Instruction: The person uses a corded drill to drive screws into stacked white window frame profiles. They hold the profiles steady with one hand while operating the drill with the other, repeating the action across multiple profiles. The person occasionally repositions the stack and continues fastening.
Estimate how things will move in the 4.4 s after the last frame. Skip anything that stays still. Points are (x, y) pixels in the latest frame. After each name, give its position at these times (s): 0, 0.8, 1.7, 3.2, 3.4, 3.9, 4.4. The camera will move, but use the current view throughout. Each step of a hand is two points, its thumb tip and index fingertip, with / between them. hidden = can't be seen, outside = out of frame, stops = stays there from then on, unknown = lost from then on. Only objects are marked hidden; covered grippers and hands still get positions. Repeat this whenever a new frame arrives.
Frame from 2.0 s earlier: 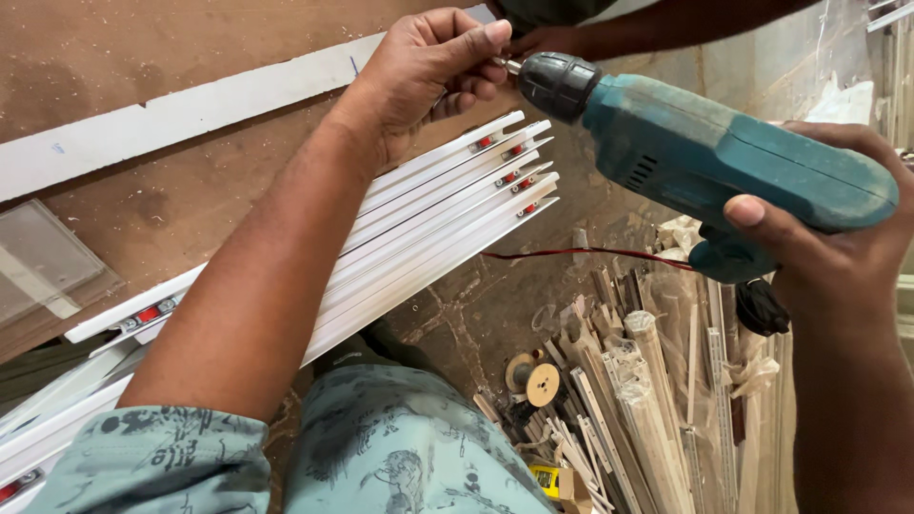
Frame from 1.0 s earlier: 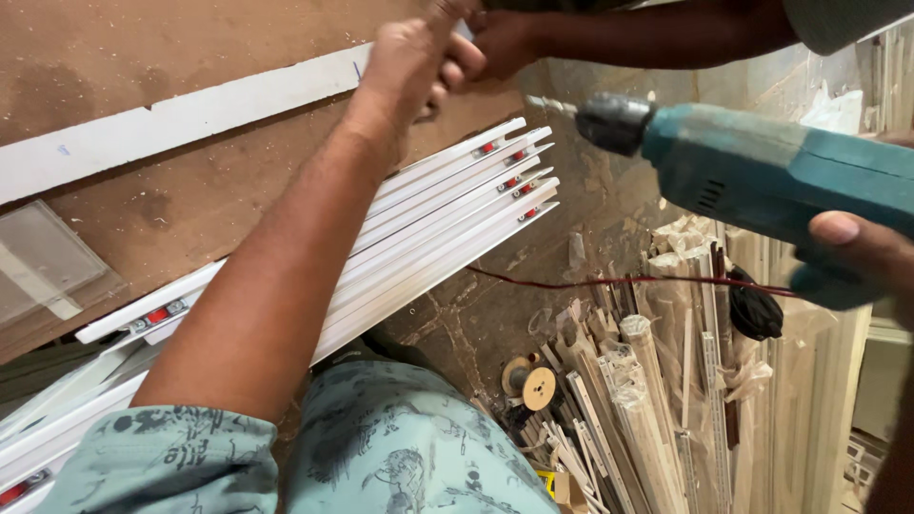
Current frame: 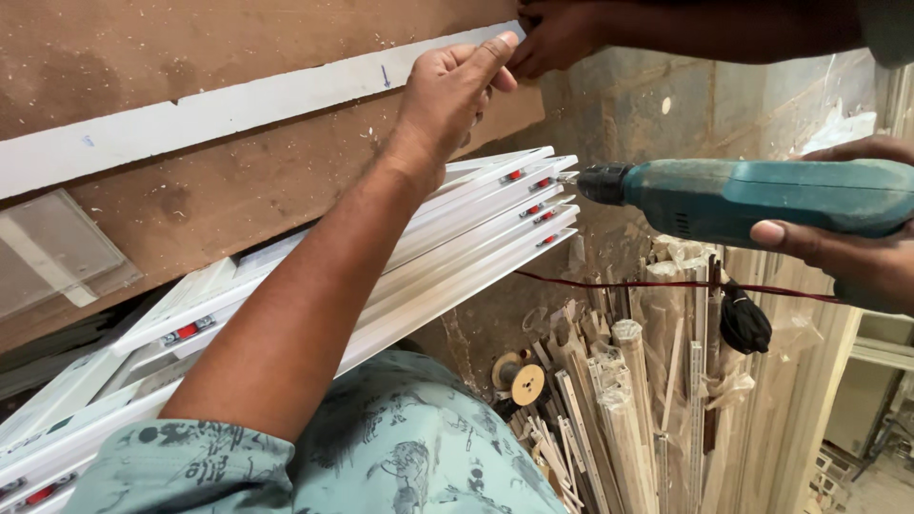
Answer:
teal corded drill: (750, 200) (747, 199) (746, 185) (783, 169) (766, 180) (745, 195) (781, 215)
small metal screw: hidden hidden hidden (508, 69) (550, 95) (547, 92) (569, 170)
left hand: (509, 38)/(503, 92) (508, 42)/(504, 95) (448, 31)/(469, 21) (515, 64)/(522, 53) (539, 79)/(542, 86) (542, 73)/(537, 96) (470, 12)/(470, 59)
right hand: (754, 242)/(806, 176) (751, 242)/(799, 172) (747, 222)/(776, 157) (775, 213)/(813, 146) (789, 230)/(838, 171) (752, 250)/(818, 195) (790, 269)/(806, 218)

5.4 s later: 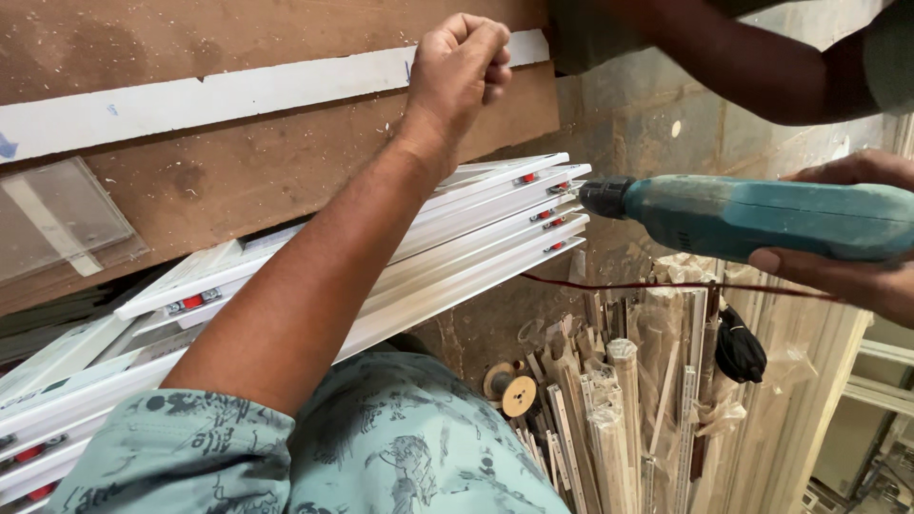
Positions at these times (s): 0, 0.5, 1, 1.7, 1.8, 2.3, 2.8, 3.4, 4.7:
teal corded drill: (750, 217) (743, 204) (731, 204) (719, 199) (721, 202) (801, 182) (771, 199) (805, 180) (761, 186)
small metal screw: hidden hidden hidden hidden hidden (571, 88) (558, 65) (558, 57) (558, 168)
left hand: (500, 29)/(501, 47) (480, 16)/(496, 16) outside/(503, 22) (516, 9)/(521, 25) (524, 12)/(536, 26) (571, 74)/(571, 64) (556, 43)/(551, 72) (540, 16)/(557, 89) outside/(485, 53)
right hand: (759, 260)/(779, 203) (746, 248)/(773, 180) (739, 250)/(749, 190) (726, 249)/(746, 168) (732, 255)/(755, 183) (800, 241)/(829, 215) (791, 258)/(829, 216) (814, 247)/(844, 210) (766, 225)/(812, 165)

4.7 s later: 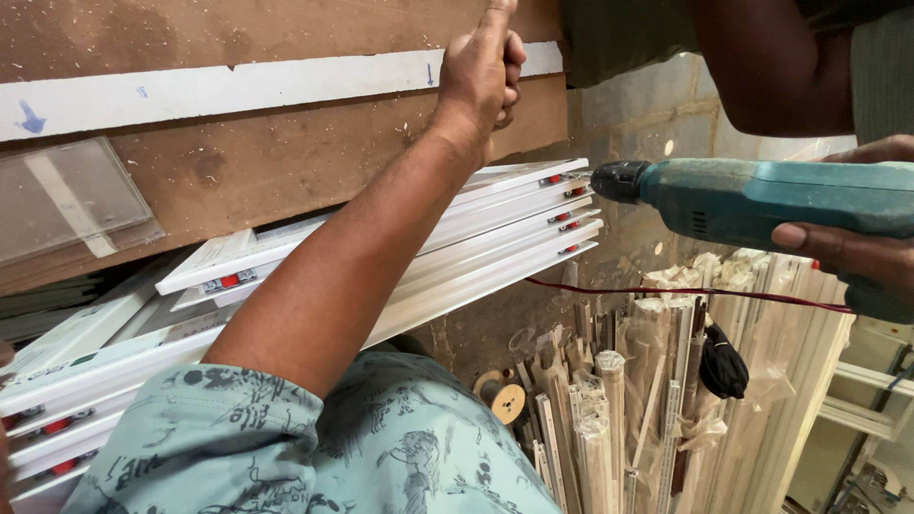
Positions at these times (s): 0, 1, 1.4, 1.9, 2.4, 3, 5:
teal corded drill: (764, 200) (735, 197) (728, 190) (726, 187) (719, 181) (718, 179) (569, 286)
left hand: outside/(510, 60) outside/(474, 40) outside/(473, 28) outside/(475, 21) outside/(469, 33) outside/(497, 36) (512, 80)/(512, 108)
right hand: (769, 237)/(812, 182) (727, 238)/(743, 187) (732, 234)/(754, 155) (724, 232)/(747, 143) (723, 232)/(739, 133) (748, 237)/(742, 138) (595, 331)/(559, 290)

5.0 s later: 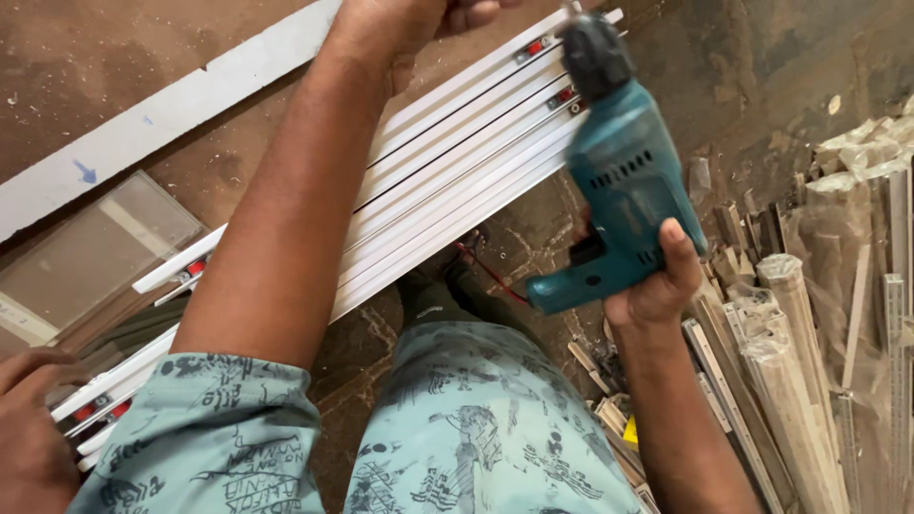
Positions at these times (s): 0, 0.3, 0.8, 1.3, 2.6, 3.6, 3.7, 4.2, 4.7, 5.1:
teal corded drill: (628, 178) (653, 213) (593, 215) (589, 210) (660, 185) (713, 164) (741, 161) (850, 43) (810, 2) outside
small metal screw: hidden hidden hidden hidden outside (539, 1) (545, 12) (538, 56) (535, 50) (530, 45)
left hand: outside outside outside outside outside outside outside/(522, 24) outside outside outside
right hand: (671, 225)/(622, 187) (688, 260)/(649, 214) (631, 251)/(593, 213) (623, 242)/(586, 215) (688, 236)/(689, 196) (744, 228)/(788, 170) (786, 221)/(833, 153) (877, 125)/outside (833, 95)/outside (805, 52)/outside

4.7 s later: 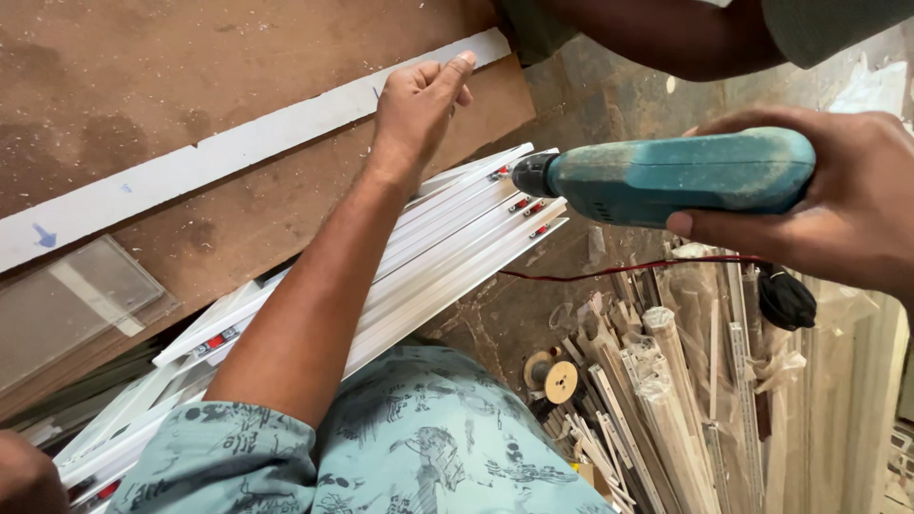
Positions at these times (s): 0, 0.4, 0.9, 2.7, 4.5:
teal corded drill: (664, 177) (646, 156) (638, 159) (636, 326) hidden
left hand: (467, 59)/(461, 109) (466, 62)/(460, 107) (466, 60)/(462, 104) (417, 326)/(404, 342) outside
right hand: (680, 235)/(703, 151) (664, 211)/(676, 115) (658, 218)/(665, 130) (655, 348)/(655, 328) unknown

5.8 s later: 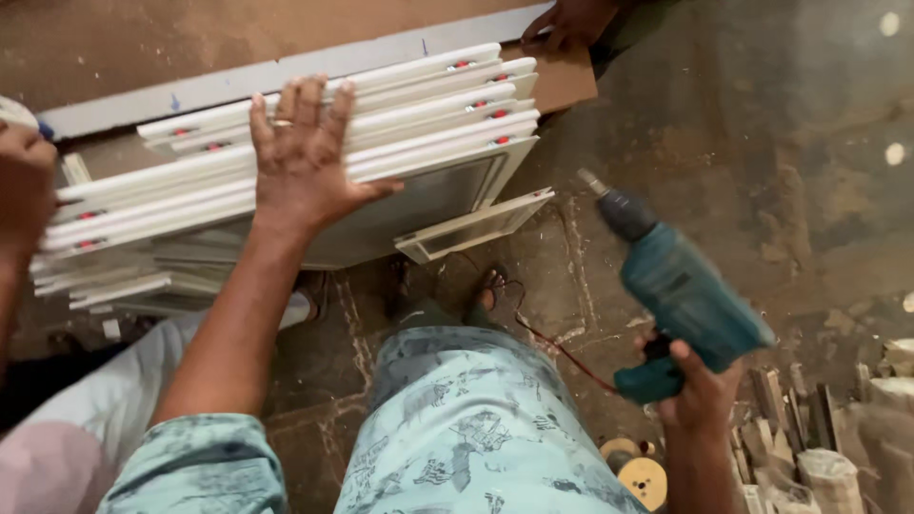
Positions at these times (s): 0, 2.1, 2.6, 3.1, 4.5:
stack of white window frames: (300, 164) (300, 164) (300, 164) (300, 164) (317, 199)
red and black power cord: (557, 347) (573, 213) (566, 187) (551, 186) hidden
left hand: (402, 195)/(346, 73) (344, 219)/(302, 144) (350, 220)/(303, 144) unknown
right hand: (671, 336)/(688, 303) (552, 216)/(552, 213) (551, 181)/(545, 201) (475, 244)/(474, 247) (431, 133)/(451, 104)

